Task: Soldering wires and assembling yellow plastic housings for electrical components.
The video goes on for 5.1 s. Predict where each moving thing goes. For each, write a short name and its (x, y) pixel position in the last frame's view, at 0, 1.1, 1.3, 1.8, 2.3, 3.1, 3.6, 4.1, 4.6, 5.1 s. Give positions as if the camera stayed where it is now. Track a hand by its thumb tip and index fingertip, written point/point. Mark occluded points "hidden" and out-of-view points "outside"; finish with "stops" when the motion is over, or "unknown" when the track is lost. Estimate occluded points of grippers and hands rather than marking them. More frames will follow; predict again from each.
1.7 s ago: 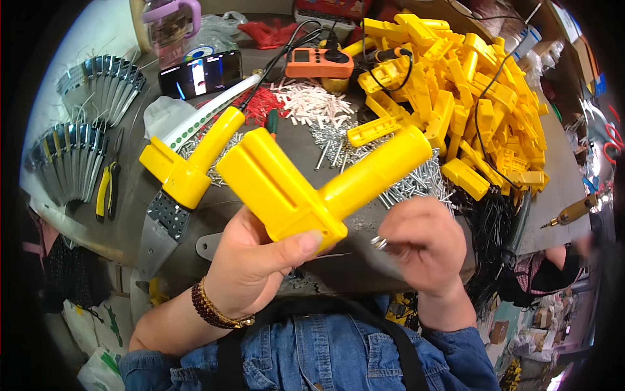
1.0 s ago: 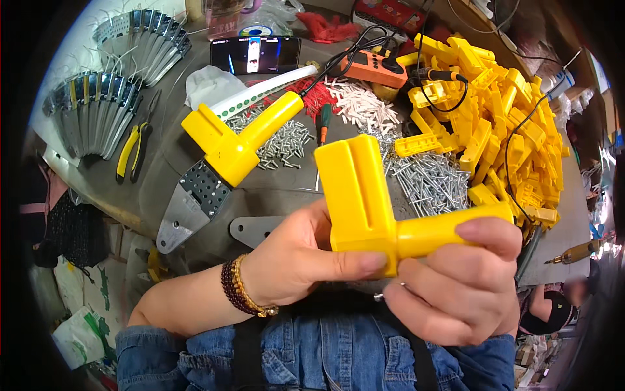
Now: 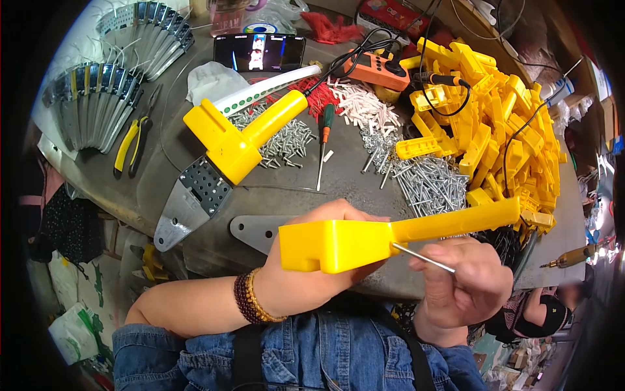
yellow plastic housing half: (356, 242) (373, 241) (369, 243) (384, 251) (377, 249) (371, 249) (370, 250) (364, 243) stops
perforated metal heating plate: (256, 232) (328, 251) (334, 251) (293, 239) (293, 239) (293, 239) (293, 239) (293, 239) (293, 239) (330, 247)
dark electric screwdriver: (524, 256) (524, 256) (524, 256) (531, 252) (545, 280) (470, 271) (462, 275) (464, 276) (461, 276) (455, 274)
left hand: (376, 258)/(379, 234) (339, 276)/(349, 221) (341, 280)/(356, 215) (378, 280)/(388, 241) (376, 280)/(383, 243) (364, 273)/(376, 239) (365, 273)/(379, 237) (353, 142)/(349, 141) (359, 138)/(358, 133) (315, 257)/(318, 251)
right hand: (419, 270)/(459, 263) (399, 269)/(393, 244) (395, 271)/(389, 246) (529, 252)/(538, 247) (555, 272)/(556, 259) (494, 280)/(497, 250) (484, 286)/(483, 247) (477, 287)/(477, 246) (477, 288)/(478, 252) (479, 283)/(477, 248)

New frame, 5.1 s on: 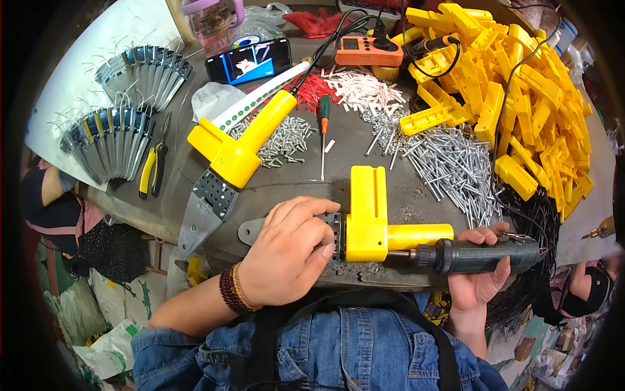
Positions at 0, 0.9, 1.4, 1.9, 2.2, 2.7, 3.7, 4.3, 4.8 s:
yellow plastic housing half: (371, 229) (371, 229) (371, 229) (370, 231) (371, 235) (376, 246) (369, 250) stops
perforated metal heating plate: (334, 237) (329, 230) (331, 226) (329, 227) (330, 229) (335, 260) (310, 251) stops
dark electric screwdriver: (478, 256) (472, 255) (474, 260) (475, 269) (475, 273) (508, 248) (500, 256) (494, 251) (492, 253)
left hand: (322, 248)/(323, 242) (324, 259)/(323, 248) (331, 258)/(324, 251) (336, 260)/(325, 253) (334, 264)/(324, 257) (351, 243)/(344, 223) (367, 135)/(366, 134) (369, 130)/(369, 128) (372, 131)/(370, 127)
right hand: (509, 265)/(506, 223) (507, 266)/(506, 229) (508, 275)/(510, 235) (505, 296)/(517, 254) (501, 318)/(524, 272) (544, 275)/(545, 228) (527, 264)/(522, 214) (525, 259)/(522, 212) (525, 257)/(521, 212)

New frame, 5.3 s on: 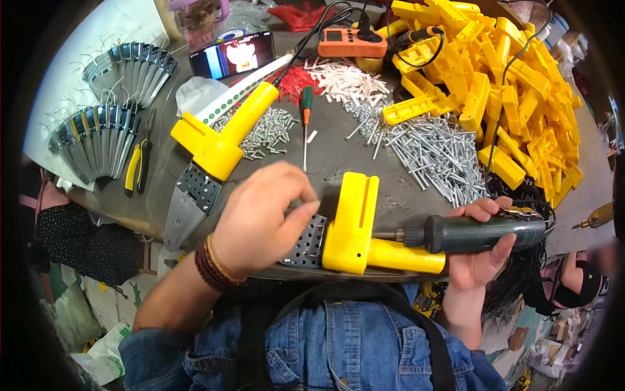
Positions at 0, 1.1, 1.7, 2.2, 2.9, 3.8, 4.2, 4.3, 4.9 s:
yellow plastic housing half: (353, 239) (353, 239) (353, 239) (353, 239) (353, 239) (353, 239) (353, 239) (353, 239) (368, 208)
perforated metal heating plate: (307, 244) (309, 249) (312, 251) (313, 253) (291, 207) (291, 207) (291, 207) (291, 207) (294, 213)
dark electric screwdriver: (474, 233) (475, 231) (474, 234) (470, 235) (575, 225) (564, 209) stops
assembled yellow pipe welder with cord: (216, 152) (216, 152) (216, 152) (216, 152) (216, 152) (209, 156) (83, 275) (115, 283) hidden
left hand: (314, 201)/(310, 194) (315, 233)/(315, 222) (316, 234)/(315, 224) (317, 233)/(317, 227) (294, 261)/(301, 247) outside unknown
right hand: (516, 244)/(511, 198) (516, 240)/(511, 200) (514, 243)/(511, 209) (511, 246)/(509, 213) (584, 223)/(577, 204) (583, 335)/(564, 351) (578, 323)/(555, 344) (578, 316)/(554, 342) (407, 212)/(401, 178)

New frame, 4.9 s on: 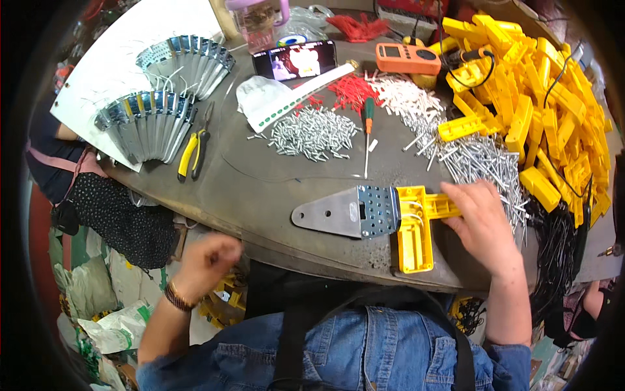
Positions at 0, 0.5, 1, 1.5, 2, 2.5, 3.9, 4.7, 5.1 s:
yellow plastic housing half: (417, 215) (403, 227) (408, 235) (408, 235) (406, 215) (409, 213) (419, 206) stops
perforated metal heating plate: (349, 213) (337, 213) (356, 215) (356, 215) (363, 206) (355, 217) (340, 198) stops
white strip of green stickers: (298, 96) (301, 85) (370, 177) (359, 182) (394, 94) stops
black power cord: hidden hidden hidden hidden hidden hidden (542, 247) (530, 243) (530, 244)
left hand: (237, 255)/(234, 248) (255, 106)/(260, 90) (304, 166)/(315, 111) (344, 162)/(352, 159) (364, 228)/(388, 175) (355, 228)/(379, 179) (425, 271)/(425, 257) (402, 112)/(397, 105) (398, 112)/(392, 104)
right hand: (451, 222)/(449, 189) (446, 236)/(454, 204) (446, 195)/(451, 180) (438, 234)/(449, 227) (407, 287)/(415, 279) (416, 260)/(427, 247) (555, 222)/(577, 203) (435, 271)/(419, 268) (434, 272)/(420, 268)

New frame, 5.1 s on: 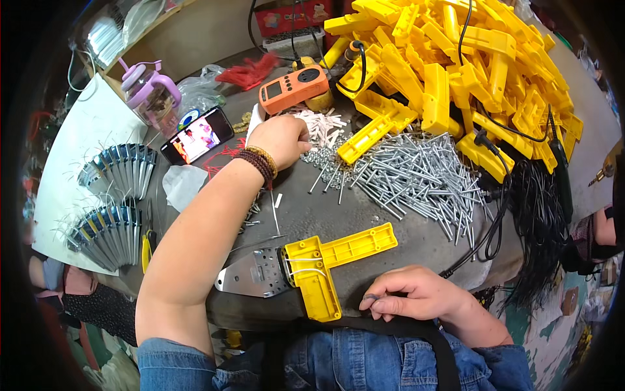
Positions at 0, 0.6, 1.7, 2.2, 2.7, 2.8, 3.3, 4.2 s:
black power cord: (488, 238) (489, 240) (483, 250) (486, 251) (487, 253) (486, 254) (482, 251) (471, 263)
small white insulating sleeves: hidden hidden (353, 291) (341, 300) (342, 303) (344, 306) (342, 312) (370, 309)
left hand: (306, 148)/(297, 142) (290, 151)/(285, 147) (346, 300)/(347, 286) (330, 306)/(329, 293) (333, 314)/(329, 302) (335, 314)/(331, 304) (338, 317)/(345, 303) (350, 323)/(350, 302)
right hand: (376, 308)/(363, 306) (376, 307)/(362, 303) (363, 298)/(365, 295) (374, 309)/(381, 302) (374, 313)/(384, 309) (371, 315)/(381, 311) (365, 319)/(372, 312) (368, 331)/(364, 282)

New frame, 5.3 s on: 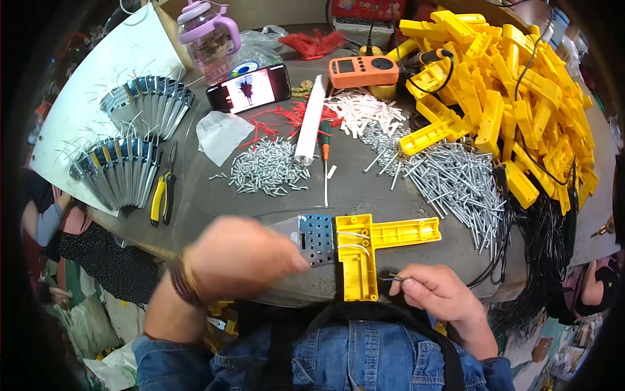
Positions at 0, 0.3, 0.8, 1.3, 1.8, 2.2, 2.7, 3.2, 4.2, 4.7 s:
black power cord: (496, 259) (495, 253) (495, 254) (494, 260) (495, 259) (495, 262) (488, 261) (485, 255) (478, 261) (479, 260)
red indicator wire: hidden hidden (261, 124) (309, 175) (401, 275) (399, 226) (396, 248) (391, 271) (388, 271) hidden
left hand: (292, 249)/(283, 250) (249, 140)/(237, 141) (253, 139)/(242, 141) (334, 231)/(342, 221) (384, 287)/(384, 274) (351, 270)/(350, 252) (357, 286)/(356, 288) (366, 274)/(366, 270) (366, 277)/(365, 275) (367, 276)/(372, 272)
right hand: (401, 288)/(395, 292) (404, 282)/(395, 289) (408, 279)/(397, 286) (412, 286)/(403, 274) (408, 299)/(412, 298) (418, 273)/(414, 271) (383, 289)/(378, 279) (399, 295)/(409, 285) (398, 276)/(396, 272) (393, 277)/(395, 275)

